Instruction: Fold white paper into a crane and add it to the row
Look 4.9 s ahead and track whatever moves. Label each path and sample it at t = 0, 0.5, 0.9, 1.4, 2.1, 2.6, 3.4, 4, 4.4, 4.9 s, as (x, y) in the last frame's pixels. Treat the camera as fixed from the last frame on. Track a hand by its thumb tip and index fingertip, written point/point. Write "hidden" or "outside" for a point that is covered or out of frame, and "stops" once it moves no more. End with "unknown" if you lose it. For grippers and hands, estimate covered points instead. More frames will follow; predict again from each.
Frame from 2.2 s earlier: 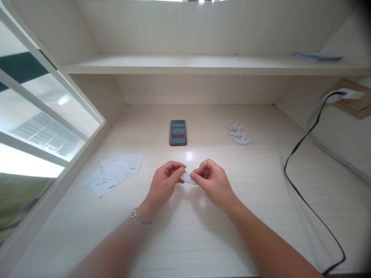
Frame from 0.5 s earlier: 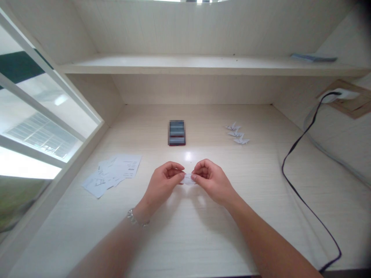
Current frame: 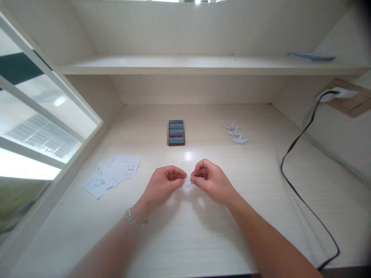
small folded white paper: (188, 182) (189, 184) (191, 183) (186, 178) (188, 180) (187, 177) (187, 172) (191, 180) (188, 177) (186, 178)
right hand: (193, 179)/(196, 175) (194, 182)/(193, 178) (198, 183)/(194, 176) (193, 177)/(197, 174) (193, 180)/(193, 175) (196, 174)/(196, 169) (191, 172)/(193, 164) (192, 175)/(191, 163) (192, 176)/(190, 173) (190, 177)/(189, 177)

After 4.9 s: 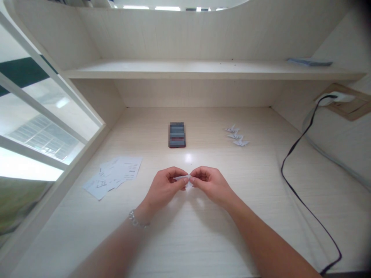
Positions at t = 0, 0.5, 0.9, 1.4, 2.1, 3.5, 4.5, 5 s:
left hand: (189, 179)/(190, 178) (187, 181)/(188, 180) (188, 181)/(188, 178) (186, 179)/(187, 172) (187, 178)/(184, 174) (188, 176)/(185, 171) (187, 179)/(183, 172) (185, 179)/(186, 171)

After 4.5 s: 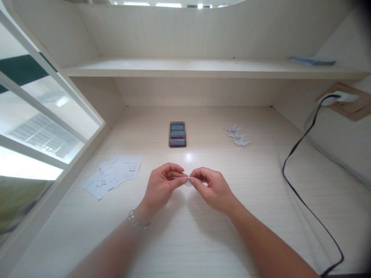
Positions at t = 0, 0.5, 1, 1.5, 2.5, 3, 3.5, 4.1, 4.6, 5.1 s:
left hand: (187, 179)/(183, 172) (186, 178)/(187, 171) (184, 179)/(186, 172) (187, 179)/(185, 171) (189, 178)/(190, 175) (187, 177)/(189, 178) stops

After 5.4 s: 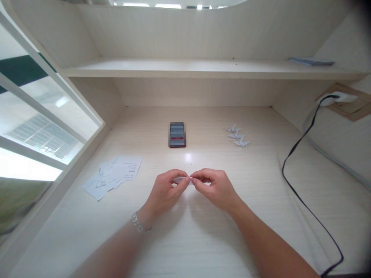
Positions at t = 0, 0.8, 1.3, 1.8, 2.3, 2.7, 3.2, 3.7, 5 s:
right hand: (195, 181)/(190, 180) (195, 180)/(189, 183) (195, 179)/(190, 182) (194, 180)/(189, 181) (195, 176)/(192, 179) (194, 179)/(193, 182) (197, 175)/(192, 178) (195, 178)/(193, 180) (197, 182)/(195, 187)

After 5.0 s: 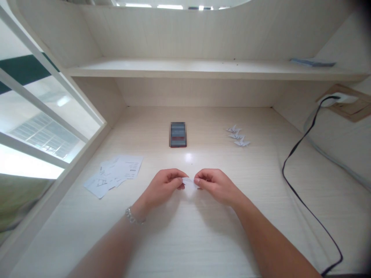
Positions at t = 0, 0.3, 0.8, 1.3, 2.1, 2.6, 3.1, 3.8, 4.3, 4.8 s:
small folded white paper: (189, 183) (188, 181) (190, 173) (190, 176) (189, 176) (189, 177) (190, 179) stops
left hand: (183, 181)/(190, 180) (189, 178)/(188, 172) (187, 174)/(187, 174) (188, 176)/(188, 173) (188, 176)/(187, 174) (189, 178)/(188, 175) (191, 180)/(191, 179) (188, 181)/(191, 181) (189, 179)/(188, 177) (189, 180)/(188, 175)
right hand: (197, 181)/(195, 186) (193, 182)/(191, 184) (191, 175)/(190, 178) (194, 175)/(191, 171) (192, 177)/(189, 174) (192, 178)/(189, 175) (192, 180)/(190, 178) (191, 182)/(190, 180) (193, 179)/(190, 179) (194, 179)/(192, 178)

